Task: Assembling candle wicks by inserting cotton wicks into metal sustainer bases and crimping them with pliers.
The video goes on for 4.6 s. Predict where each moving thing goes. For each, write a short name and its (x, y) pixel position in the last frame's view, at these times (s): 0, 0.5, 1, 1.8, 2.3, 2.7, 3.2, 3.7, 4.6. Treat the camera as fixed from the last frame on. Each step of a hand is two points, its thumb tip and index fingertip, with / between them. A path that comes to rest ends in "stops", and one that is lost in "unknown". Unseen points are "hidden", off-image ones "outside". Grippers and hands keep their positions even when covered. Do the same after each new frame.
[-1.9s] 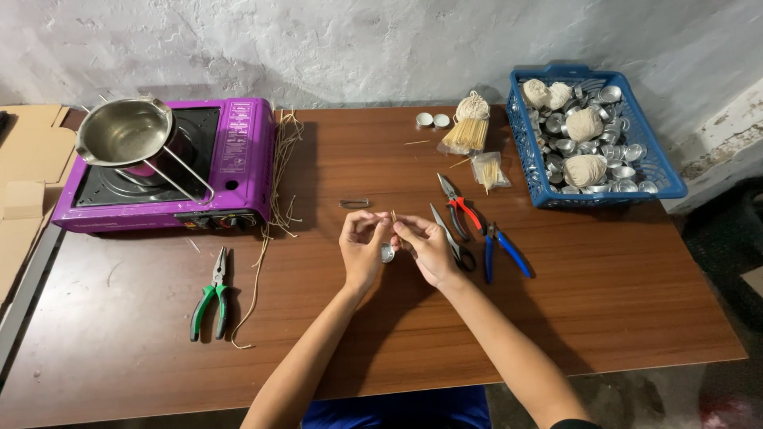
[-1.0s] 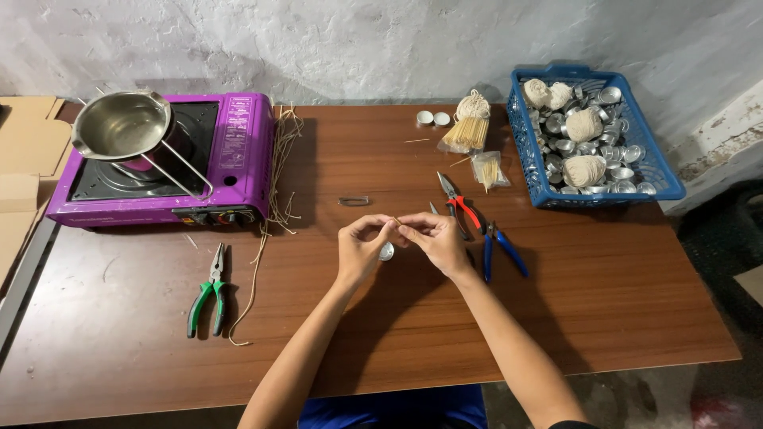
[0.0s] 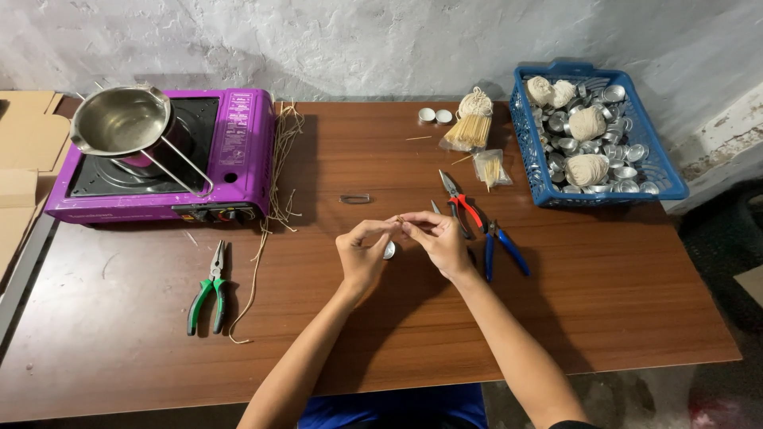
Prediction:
left hand: (396, 227)/(397, 227) (399, 232)/(398, 226) (399, 226)/(388, 212) (398, 221)/(385, 211) (398, 221)/(386, 214) (403, 223)/(392, 212) (400, 223)/(385, 219) (398, 230)/(387, 220) (398, 224)/(392, 212)

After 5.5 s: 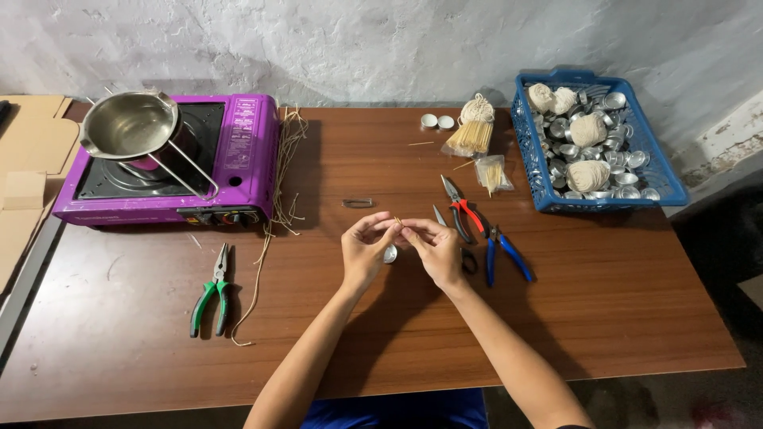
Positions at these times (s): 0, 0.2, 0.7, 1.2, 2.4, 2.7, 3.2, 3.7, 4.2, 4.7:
short waxed cotton wick: (397, 220) (396, 220) (395, 227) (384, 249) (397, 231) (398, 231) (396, 230) (397, 231) (396, 228) (394, 224)
left hand: (404, 225)/(391, 212) (399, 225)/(383, 218) (385, 232)/(393, 238) (387, 232)/(381, 230) (397, 230)/(394, 223) (398, 233)/(395, 226) (392, 229)/(390, 225) (395, 230)/(393, 226) (399, 229)/(389, 213) (401, 232)/(395, 217)
right hand: (399, 228)/(398, 221) (401, 226)/(396, 221) (403, 230)/(393, 227) (388, 247)/(382, 248) (400, 234)/(397, 228) (400, 234)/(399, 226) (399, 232)/(399, 232) (399, 231)/(399, 231) (397, 230)/(397, 227) (401, 226)/(397, 225)

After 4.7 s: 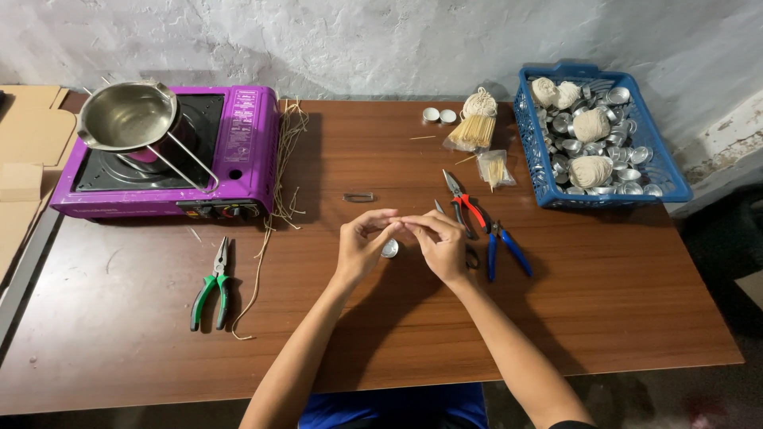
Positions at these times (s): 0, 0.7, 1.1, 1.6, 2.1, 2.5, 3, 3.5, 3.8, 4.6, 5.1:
short waxed cotton wick: (397, 219) (399, 221) (401, 221) (401, 224) (405, 216) (411, 209) (399, 218) (405, 217) (402, 218) (393, 236) (403, 223)
left hand: (404, 227)/(398, 212) (403, 228)/(394, 220) (400, 228)/(397, 222) (401, 228)/(395, 223) (410, 228)/(406, 224) (404, 229)/(403, 225) (399, 227)/(400, 227) (401, 230)/(404, 228) (400, 231)/(400, 231) (387, 226)/(382, 225) (391, 229)/(377, 217)
right hand: (404, 221)/(400, 220) (403, 223)/(397, 221) (406, 222)/(401, 219) (407, 225)/(402, 225) (411, 218)/(406, 217) (419, 213)/(414, 210) (404, 223)/(401, 218) (411, 219)/(407, 217) (408, 219)/(404, 217) (401, 235)/(398, 219) (409, 223)/(410, 215)

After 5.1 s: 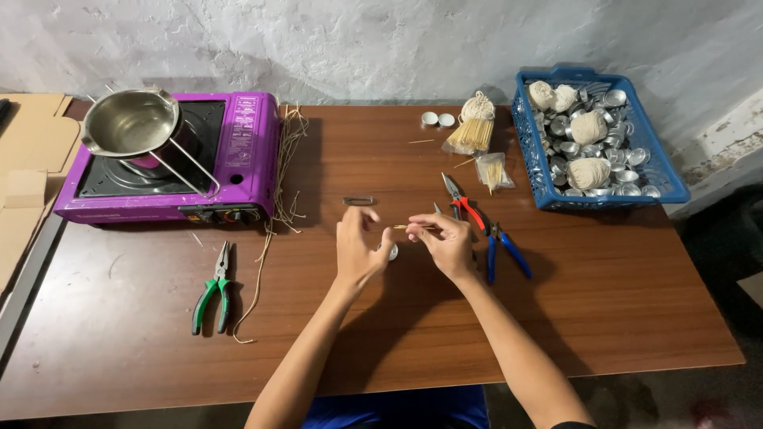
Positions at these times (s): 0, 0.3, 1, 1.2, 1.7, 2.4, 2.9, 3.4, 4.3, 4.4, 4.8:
left hand: (391, 232)/(376, 220) (401, 226)/(398, 227) stops

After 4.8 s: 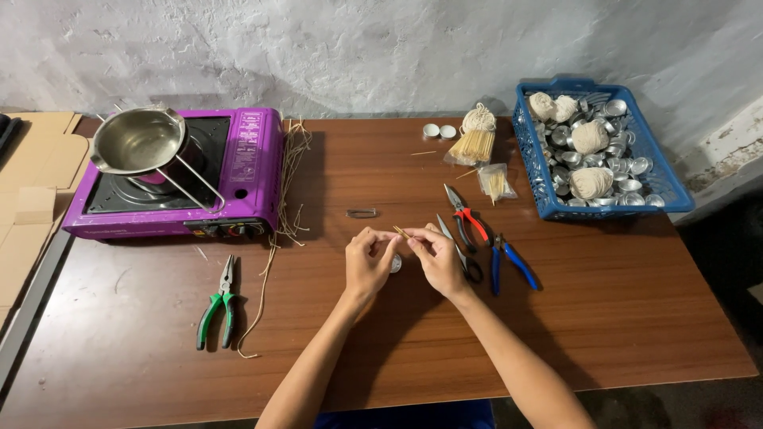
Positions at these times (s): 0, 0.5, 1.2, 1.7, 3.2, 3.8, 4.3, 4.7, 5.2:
left hand: (401, 238)/(397, 237) (380, 241)/(378, 251) (395, 242)/(393, 239) stops
right hand: (409, 238)/(402, 232) (408, 240)/(401, 235) (406, 242)/(400, 239) (407, 240)/(400, 238) (411, 238)/(403, 237) (408, 244)/(403, 243) (408, 245)/(401, 249) (403, 245)/(401, 236) (402, 246)/(404, 239)

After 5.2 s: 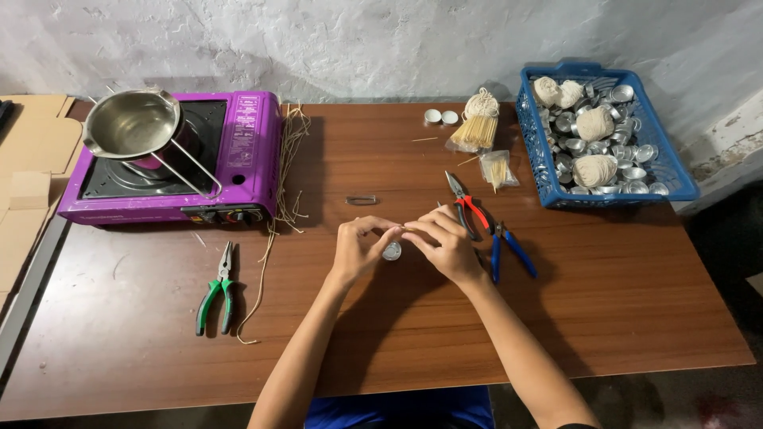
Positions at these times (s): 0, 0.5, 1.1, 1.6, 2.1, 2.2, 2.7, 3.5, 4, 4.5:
short waxed cotton wick: (405, 229) (407, 231) (412, 229) (406, 229) (404, 230) (404, 231) (402, 230) (399, 227) (379, 207) (383, 208)
left hand: (399, 230)/(399, 227) (402, 235)/(402, 234) (403, 232)/(401, 232) (403, 230)/(403, 230) (401, 233)/(402, 231) (401, 235)/(401, 233) (397, 234)/(397, 234) (393, 221)/(397, 223) (374, 213)/(377, 195) (385, 218)/(384, 210)
right hand: (404, 233)/(406, 226) (406, 236)/(406, 232) (404, 232)/(404, 221) (408, 227)/(407, 228) (407, 229)/(407, 228) (406, 229)/(407, 229) (404, 230)/(403, 229) (399, 235)/(403, 212) (458, 222)/(472, 220) (469, 201)/(479, 207)

